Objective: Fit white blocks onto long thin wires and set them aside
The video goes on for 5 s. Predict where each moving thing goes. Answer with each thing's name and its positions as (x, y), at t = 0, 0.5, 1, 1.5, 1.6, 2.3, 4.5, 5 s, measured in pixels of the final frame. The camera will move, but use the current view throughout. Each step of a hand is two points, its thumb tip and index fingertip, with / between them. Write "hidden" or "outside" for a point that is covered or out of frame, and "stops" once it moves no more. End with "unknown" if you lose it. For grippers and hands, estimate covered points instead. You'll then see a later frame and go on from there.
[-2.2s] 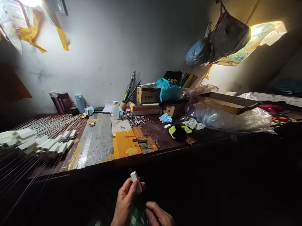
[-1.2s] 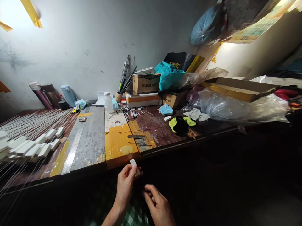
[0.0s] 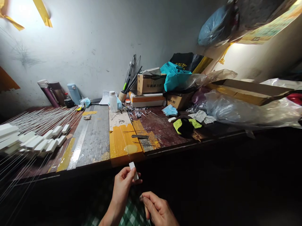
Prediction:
white rectangular block: (134, 171) (134, 172) (128, 166) (141, 170) (141, 170) (136, 167) (131, 167) (131, 167)
left hand: (137, 167)/(137, 173) (135, 169)/(137, 174) (131, 163)/(134, 166) (142, 169)/(145, 170) (143, 169)/(145, 170) (138, 165)/(139, 168) (134, 165)/(136, 167) (134, 165)/(136, 166)

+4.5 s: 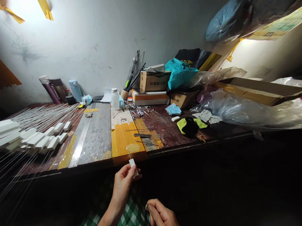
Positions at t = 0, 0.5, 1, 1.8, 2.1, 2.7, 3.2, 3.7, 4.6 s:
white rectangular block: (134, 167) (134, 166) (135, 166) (134, 167) (140, 165) (160, 189) (179, 212) (150, 178) (140, 164)
long thin wire: (129, 154) (130, 154) (131, 155) (129, 155) (129, 141) hidden hidden (145, 154) (137, 154)
left hand: (136, 165)/(138, 166) (137, 165)/(138, 166) (138, 164)/(139, 165) (136, 165)/(139, 166) (143, 166)/(144, 161) unknown

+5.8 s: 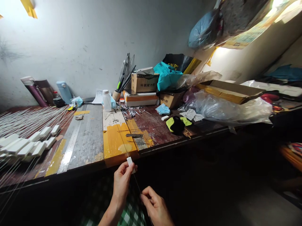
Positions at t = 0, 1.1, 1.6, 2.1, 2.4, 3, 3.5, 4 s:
long thin wire: (127, 154) (127, 158) (134, 176) (136, 176) (136, 174) (136, 173) (130, 155) (129, 156)
right hand: (140, 193)/(142, 201) (143, 207)/(144, 217) unknown

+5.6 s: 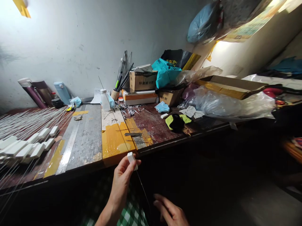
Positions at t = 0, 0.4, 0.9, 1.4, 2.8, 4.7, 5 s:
white rectangular block: (132, 161) (117, 133) (128, 195) (116, 192) (51, 188) (184, 165) (158, 183)
long thin wire: (127, 149) (120, 167) (144, 176) (125, 180) (59, 159) (167, 156) (142, 172)
left hand: (134, 160)/(136, 155) (118, 131)/(127, 132) (133, 199)/(139, 199) (117, 194)/(122, 192) (54, 178)/(59, 193) (117, 219)/(123, 197) (108, 158)/(112, 150)
right hand: (159, 199)/(155, 192) (183, 187)/(177, 178) (157, 169)/(148, 157) (132, 167)/(132, 168) (69, 163)/(64, 165) (212, 178)/(199, 170) (178, 196)/(169, 191)

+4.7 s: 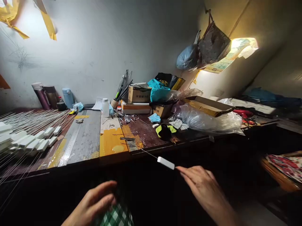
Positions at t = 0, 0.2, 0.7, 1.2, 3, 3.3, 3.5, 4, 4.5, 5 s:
white rectangular block: (166, 163) (145, 180) (128, 171) (128, 169) hidden hidden hidden hidden hidden hidden
long thin wire: (153, 156) (132, 171) (119, 161) (118, 158) (75, 154) (75, 153) (79, 153) (84, 148) stops
left hand: (111, 196)/(116, 185) (107, 152)/(110, 148) (99, 137)/(100, 138) (103, 136)/(103, 137) (74, 138)/(77, 137) (73, 137)/(76, 136) (76, 136)/(79, 135) (83, 132)/(88, 132) stops
right hand: (184, 172)/(176, 168) (160, 190)/(153, 187) (139, 183)/(138, 185) (138, 181)/(137, 183) unknown

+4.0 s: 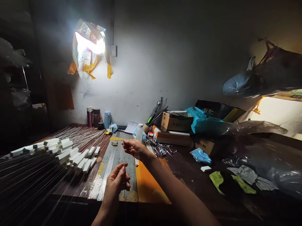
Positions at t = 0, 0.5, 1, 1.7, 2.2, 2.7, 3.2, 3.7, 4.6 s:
white rectangular block: hidden hidden hidden hidden hidden hidden outside outside (137, 214)
long thin wire: (125, 188) (125, 187) (125, 188) (126, 188) (127, 188) (132, 187) (143, 205) (167, 217) (149, 181)
left hand: (126, 166)/(127, 165) (126, 166)/(128, 165) (126, 166)/(128, 165) (127, 166)/(129, 165) (128, 166)/(130, 165) (133, 166)/(134, 165) (133, 169)/(137, 167) unknown
right hand: (123, 141)/(123, 144) (124, 139)/(123, 140) (125, 139)/(124, 141) (126, 140)/(123, 140) (126, 138)/(124, 139) (129, 141)/(131, 142) (137, 160)/(139, 159) (157, 145)/(157, 146) (177, 187)/(175, 185)

